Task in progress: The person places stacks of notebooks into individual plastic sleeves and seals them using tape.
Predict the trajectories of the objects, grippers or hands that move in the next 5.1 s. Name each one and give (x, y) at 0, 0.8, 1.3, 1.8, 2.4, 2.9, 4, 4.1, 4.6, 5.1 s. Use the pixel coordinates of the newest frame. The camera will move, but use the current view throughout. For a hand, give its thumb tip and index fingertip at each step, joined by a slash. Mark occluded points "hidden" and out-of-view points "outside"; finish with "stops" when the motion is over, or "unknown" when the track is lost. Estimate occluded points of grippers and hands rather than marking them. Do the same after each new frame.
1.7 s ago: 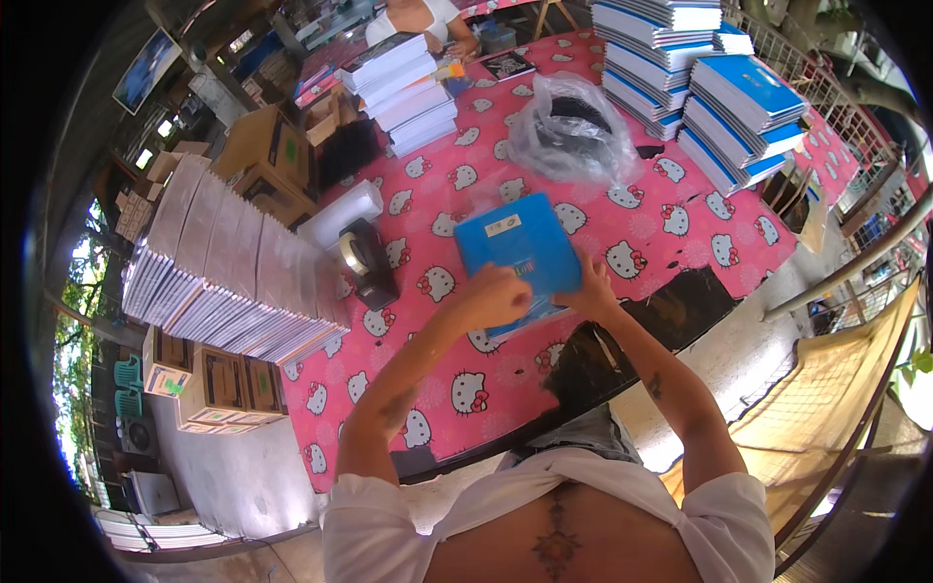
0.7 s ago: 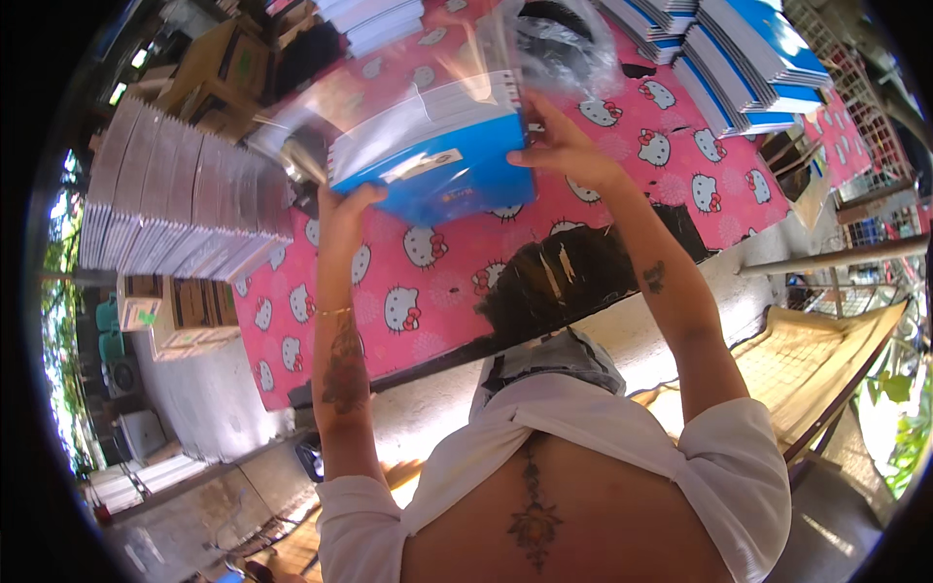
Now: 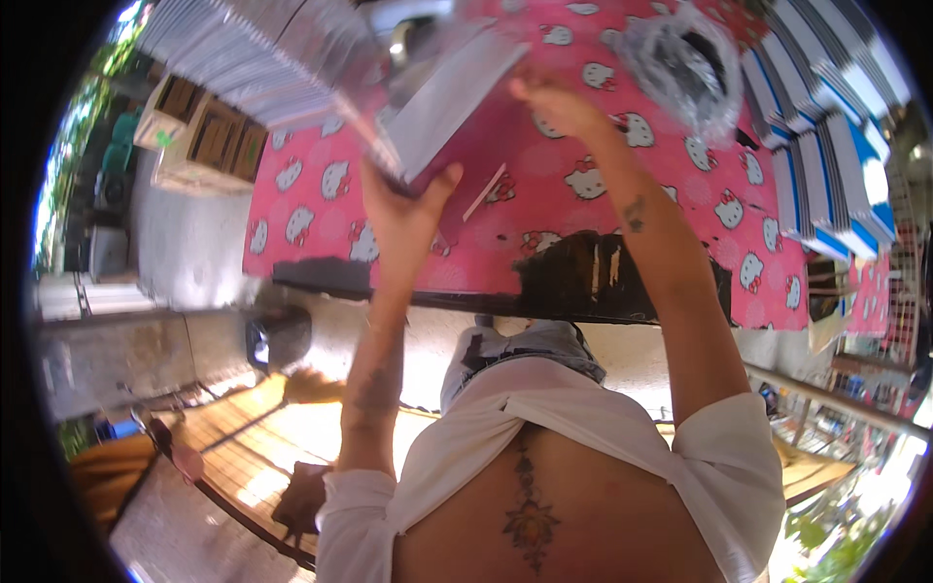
plastic-wrapped stack of notebooks: (458, 128) (478, 139) (478, 139) (478, 139) (478, 139) (478, 139) (478, 139) (478, 139) (509, 142) (498, 141)
left hand: (453, 163)/(401, 144) (407, 242)/(417, 220) (444, 365)/(451, 357) (318, 378)/(340, 405) (260, 491)/(278, 501) (409, 76)/(409, 77) (382, 59)/(392, 30) (389, 59)/(403, 31) (481, 65)/(494, 55) (495, 86)/(504, 82)
right hand: (505, 87)/(501, 58) (569, 237)/(626, 133) (557, 189)/(571, 130) (498, 455)/(457, 442) (590, 550)/(547, 550) (440, 411)/(410, 391) (375, 102)/(392, 62) (371, 107)/(383, 69) (586, 174)/(619, 97) (556, 206)/(529, 130)

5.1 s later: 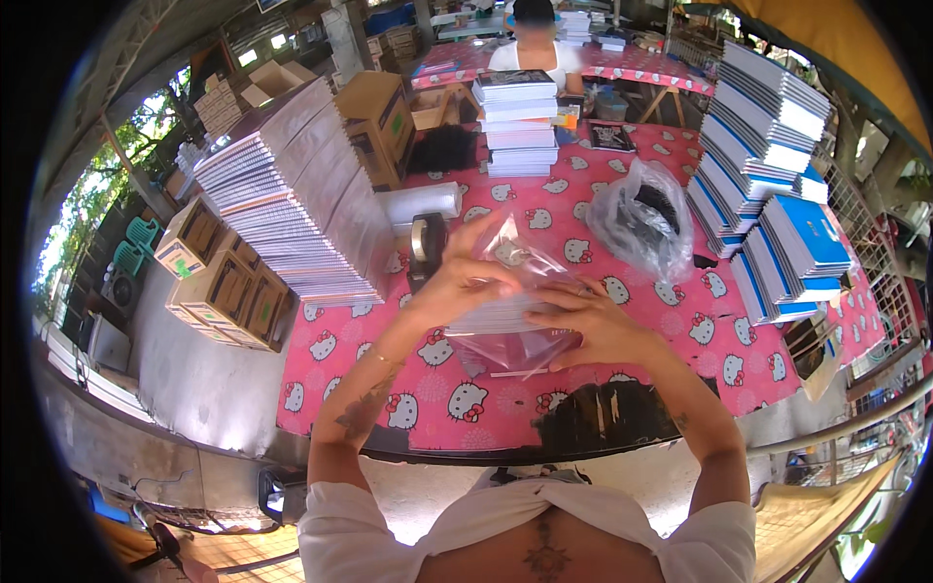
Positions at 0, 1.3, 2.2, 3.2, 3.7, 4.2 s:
left hand: (506, 290)/(512, 286) (491, 298)/(508, 258) (490, 298)/(482, 275) (410, 291)/(411, 290) (511, 280)/(507, 272) (453, 362)/(464, 331)
right hand: (559, 370)/(533, 319) (550, 268)/(538, 242) (551, 303)/(546, 272) (547, 292)/(546, 273) (552, 296)/(550, 269) (583, 347)/(592, 292)

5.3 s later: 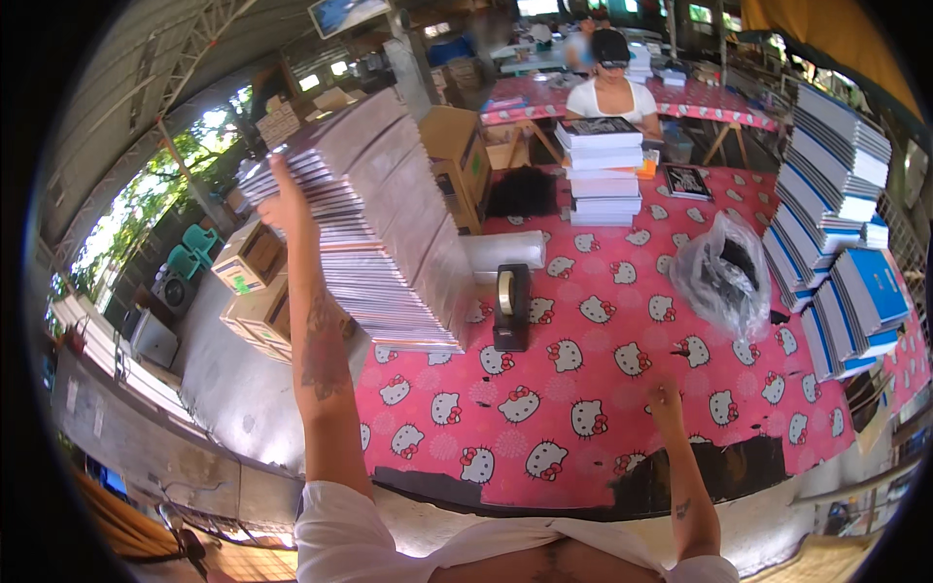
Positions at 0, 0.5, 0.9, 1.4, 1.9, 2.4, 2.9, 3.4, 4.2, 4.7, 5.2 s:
bundle of clear plastic sheets: hidden hidden hidden (874, 421) (890, 390) hidden (698, 450) (689, 476) (667, 475) (674, 488) (635, 419)
left hand: (275, 156)/(262, 205) (267, 179)/(252, 166) (331, 208)/(302, 193) (638, 315)/(633, 293) (756, 348)/(754, 324) (869, 388)/(886, 355) (696, 408)/(690, 383) (631, 398)/(642, 387) (642, 538)/(656, 521) (655, 466)/(648, 464) (608, 270)/(606, 262)
right hand: (641, 391)/(646, 378) (640, 423)/(647, 409) (769, 435)/(775, 428) (859, 438)/(856, 448) (915, 381)/(915, 380) unknown

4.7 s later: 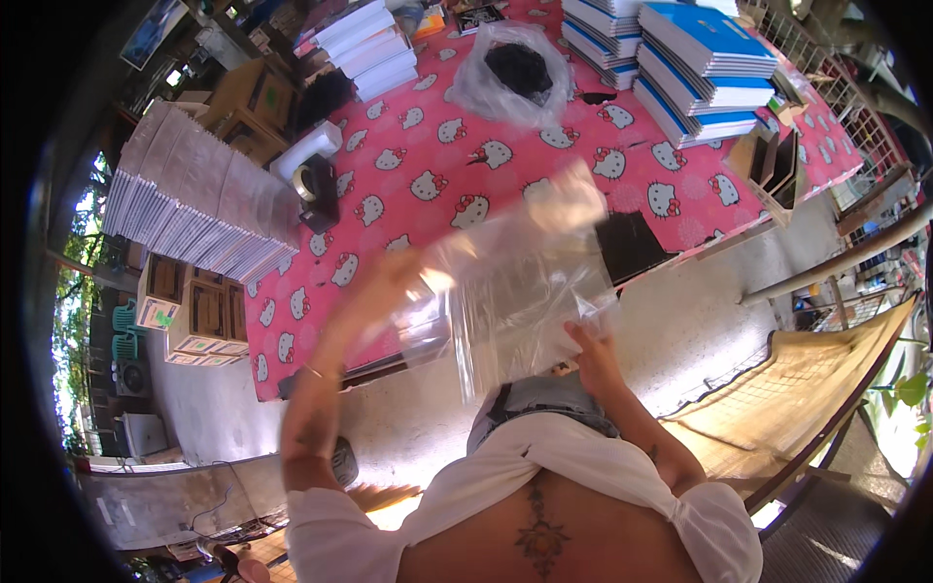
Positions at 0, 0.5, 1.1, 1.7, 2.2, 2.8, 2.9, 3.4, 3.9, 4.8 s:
stack of blue spiral notebooks: (709, 36) (709, 36) (709, 36) (709, 36) (709, 36) (680, 17) (670, 18) (435, 222) (424, 238) (437, 205)
bundle of clear plastic sheets: (496, 291) (446, 235) (442, 208) (445, 220) stops
left hand: (424, 265)/(430, 268) (372, 115)/(366, 110) (386, 95)/(374, 92) (471, 231)/(458, 194) (584, 93)/(568, 74) (620, 63)/(613, 61) (602, 69)/(592, 63) (399, 283)/(387, 237) (377, 252)/(328, 201) (402, 222)/(403, 228)
right hand: (567, 326)/(587, 303) (572, 332)/(575, 325) (551, 308)/(554, 308) (553, 316)/(559, 315) (777, 92)/(777, 98) outside outside (497, 218)/(486, 140) (469, 251)/(491, 184) (482, 175)/(487, 178)

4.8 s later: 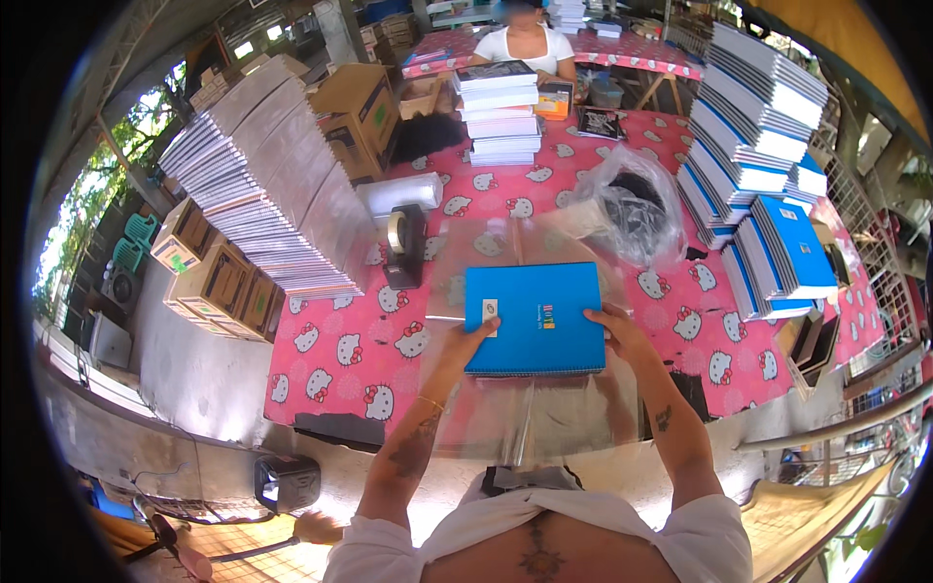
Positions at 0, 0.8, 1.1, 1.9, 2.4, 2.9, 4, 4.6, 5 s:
clear plastic wrapping sheet: hidden (528, 340) (529, 343) (531, 345) (529, 303) (533, 310) (529, 317) stops
left hand: (494, 321)/(486, 322) (471, 399)/(459, 391) (463, 431)/(456, 425) (451, 439)/(448, 435) (426, 288)/(422, 287) (517, 237)/(515, 235) (530, 320)/(532, 314) (523, 330)/(527, 315) (522, 332)/(528, 314)
right hand: (589, 309)/(585, 307) (587, 396)/(593, 387) (582, 436)/(582, 427) (595, 442)/(599, 433) (501, 393)/(501, 352) (500, 396)/(501, 355) (502, 386)/(503, 348) (619, 254)/(623, 257) (550, 341)/(560, 301)

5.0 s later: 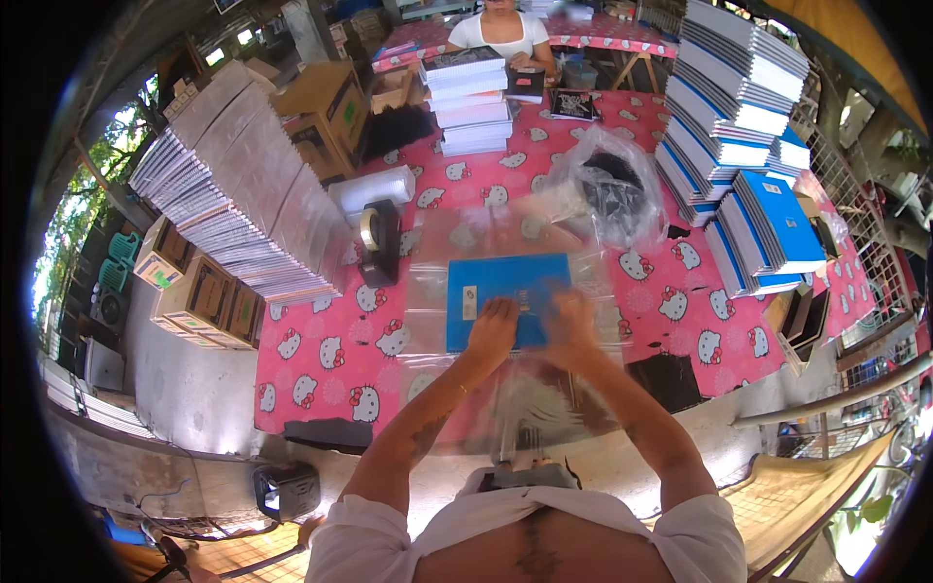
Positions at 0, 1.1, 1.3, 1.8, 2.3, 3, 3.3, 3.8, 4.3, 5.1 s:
stack of blue spiral notebooks: (509, 303) (509, 303) (509, 303) (509, 303) (514, 310) (516, 336) stops
clear plastic wrapping sheet: (510, 306) (511, 302) (514, 303) (515, 304) (515, 315) (518, 348) stops
left hand: (510, 320)/(515, 302) (370, 292)/(367, 295) (475, 302)/(474, 308) (511, 331)/(487, 335) (482, 343)/(470, 322) (484, 470)/(484, 418) (498, 454)/(498, 415) (464, 438)/(477, 420) (451, 434)/(460, 420) (466, 392)/(456, 383)
right hand: (539, 329)/(548, 287) (533, 360)/(538, 320) (526, 362)/(536, 324) (524, 324)/(526, 301) (557, 334)/(555, 318) (565, 462)/(560, 416) (542, 443)/(541, 417) (541, 437)/(536, 410) (516, 461)/(508, 433) (573, 390)/(578, 377)

